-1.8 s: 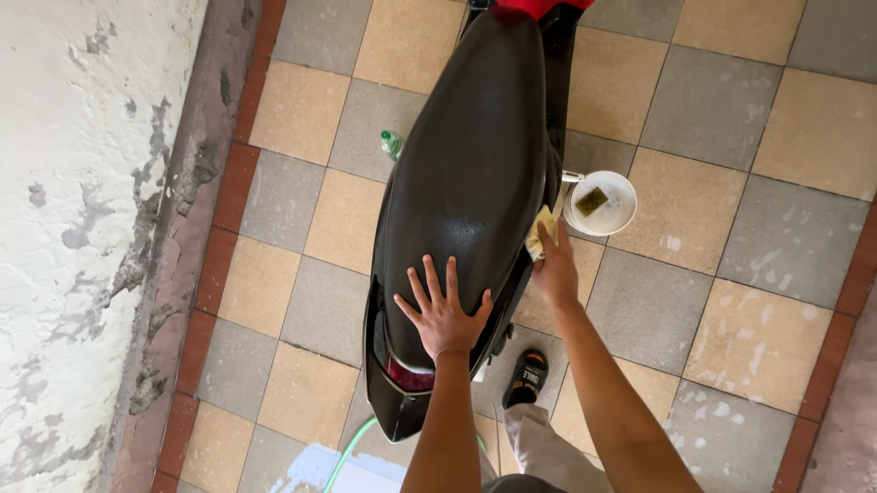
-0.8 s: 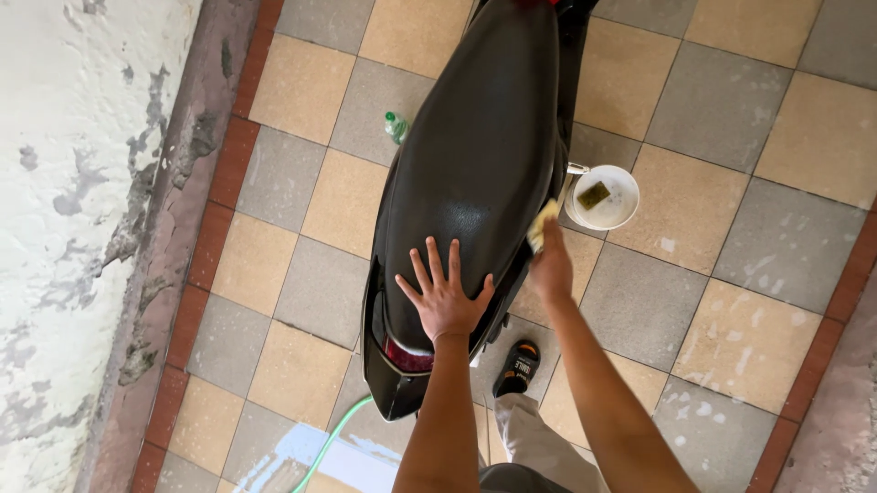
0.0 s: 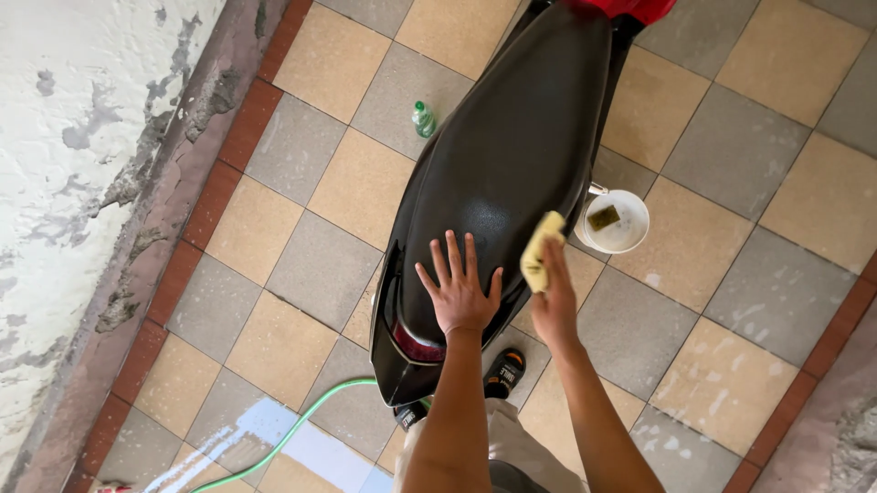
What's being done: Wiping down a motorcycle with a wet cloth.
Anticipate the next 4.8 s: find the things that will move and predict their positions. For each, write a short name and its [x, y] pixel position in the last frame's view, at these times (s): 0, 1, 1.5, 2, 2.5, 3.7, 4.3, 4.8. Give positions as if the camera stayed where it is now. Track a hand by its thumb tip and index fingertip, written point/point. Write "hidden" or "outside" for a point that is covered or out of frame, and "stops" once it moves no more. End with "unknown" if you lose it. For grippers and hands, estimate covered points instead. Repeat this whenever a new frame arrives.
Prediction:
yellow cloth: [540, 251] [528, 205] [514, 198] [512, 144] [500, 163] [531, 107] [524, 234] [498, 187]
left hand: [498, 269]/[464, 234] [499, 270]/[465, 232] [501, 267]/[464, 229] [496, 267]/[460, 229] [479, 262]/[450, 226] [432, 281]/[401, 283] [424, 296]/[397, 297] [424, 296]/[397, 297]
right hand: [538, 283]/[545, 242] [523, 239]/[498, 216] [519, 216]/[491, 199] [508, 170]/[486, 145] [482, 201]/[487, 166] [537, 121]/[522, 93] [526, 259]/[500, 254] [511, 212]/[481, 212]

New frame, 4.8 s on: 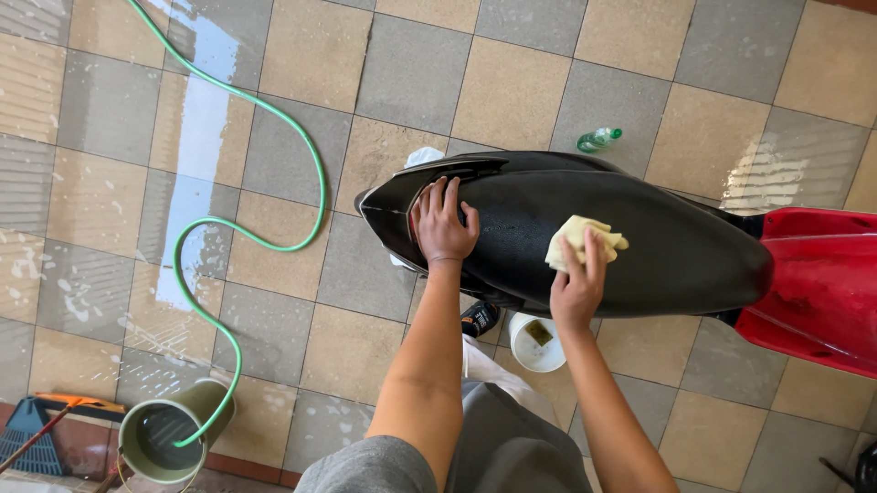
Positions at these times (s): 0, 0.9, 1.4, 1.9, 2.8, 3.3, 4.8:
yellow cloth: [584, 242] [515, 208] [515, 208] [515, 208] [499, 253] [471, 206] [486, 205]
left hand: [464, 203]/[455, 177] [462, 201]/[455, 176] [467, 201]/[461, 177] [478, 216]/[482, 198] [499, 275]/[491, 239] [480, 219]/[467, 190] [493, 215]/[484, 188]
right hand: [566, 262]/[563, 235] [527, 268]/[524, 245] [608, 238]/[639, 218] stops

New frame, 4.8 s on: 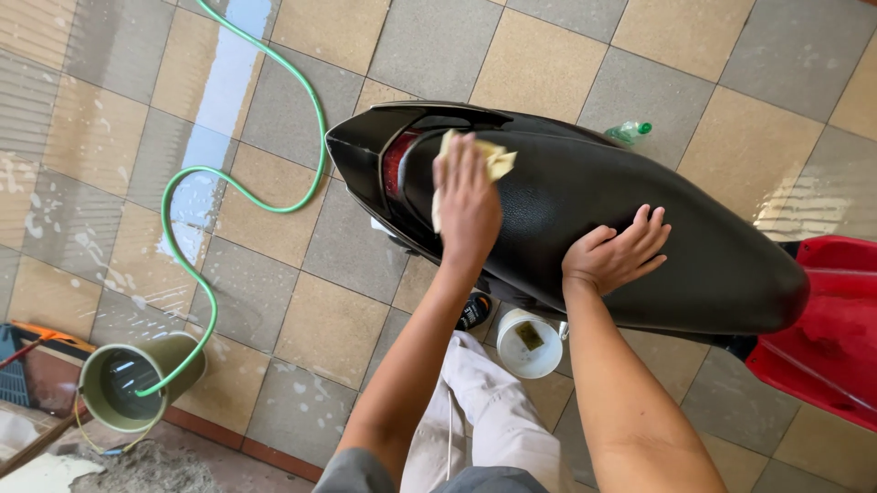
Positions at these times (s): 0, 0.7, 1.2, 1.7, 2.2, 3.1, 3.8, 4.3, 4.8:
yellow cloth: [474, 167] [543, 240] [565, 122] [542, 206] [510, 298] [494, 292] [541, 326] [521, 355] [599, 353]
left hand: [481, 181]/[474, 147] [543, 268]/[560, 235] [564, 117]/[552, 105] [535, 221]/[545, 191] [512, 312]/[515, 289] [501, 289]/[492, 281] [553, 337]/[562, 324] [507, 349]/[505, 335] [502, 341]/[499, 331]
right hand: [610, 231]/[646, 206] [613, 229]/[646, 205] [612, 230]/[646, 205] [620, 226]/[648, 203] [624, 222]/[653, 204] [601, 304]/[613, 273] [596, 308]/[607, 278] [548, 367]/[557, 346] [597, 358]/[598, 354]

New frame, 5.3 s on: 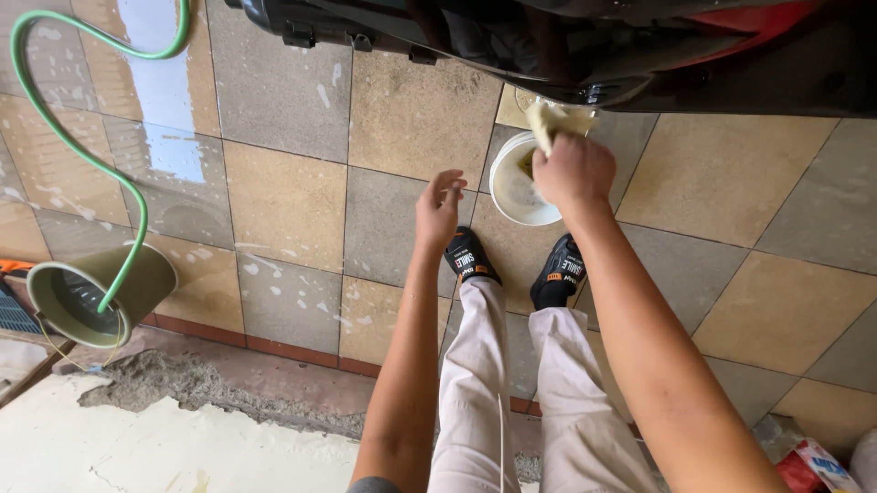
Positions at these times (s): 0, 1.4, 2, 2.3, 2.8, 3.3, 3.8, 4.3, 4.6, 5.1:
yellow cloth: [559, 123] [595, 105] [792, 158] [771, 133] [737, 94] [769, 93] [751, 119] [782, 104] [700, 131] [675, 111]
left hand: [458, 184]/[461, 174] [448, 205]/[452, 191] [634, 141]/[652, 118] [651, 115]/[691, 86] [680, 102]/[723, 68] [680, 108]/[725, 68] [677, 108]/[721, 64] [676, 119]/[723, 66] [664, 114]/[715, 69] [585, 137]/[628, 105]
right hand: [546, 149]/[567, 144] [570, 123]/[598, 88] [778, 164]/[788, 154] unknown

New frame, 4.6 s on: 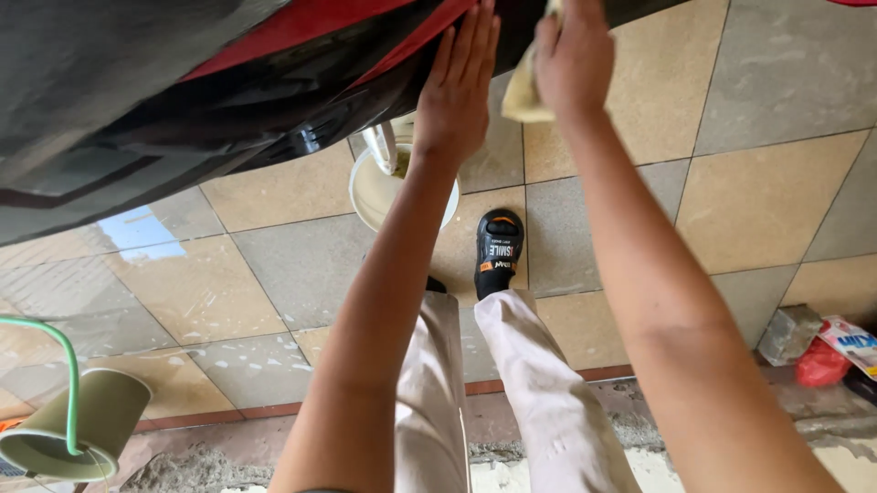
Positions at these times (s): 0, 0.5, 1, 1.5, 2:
yellow cloth: [529, 85] [485, 75] [429, 120] [431, 104] [406, 89]
left hand: [468, 89]/[489, 17] [386, 156]/[404, 106] [392, 159]/[409, 104] [339, 210]/[316, 165] [312, 234]/[249, 198]
right hand: [553, 9]/[557, 6] [510, 7]/[521, 14] [438, 71]/[450, 71] [463, 19]/[456, 38] [452, 31]/[441, 23]

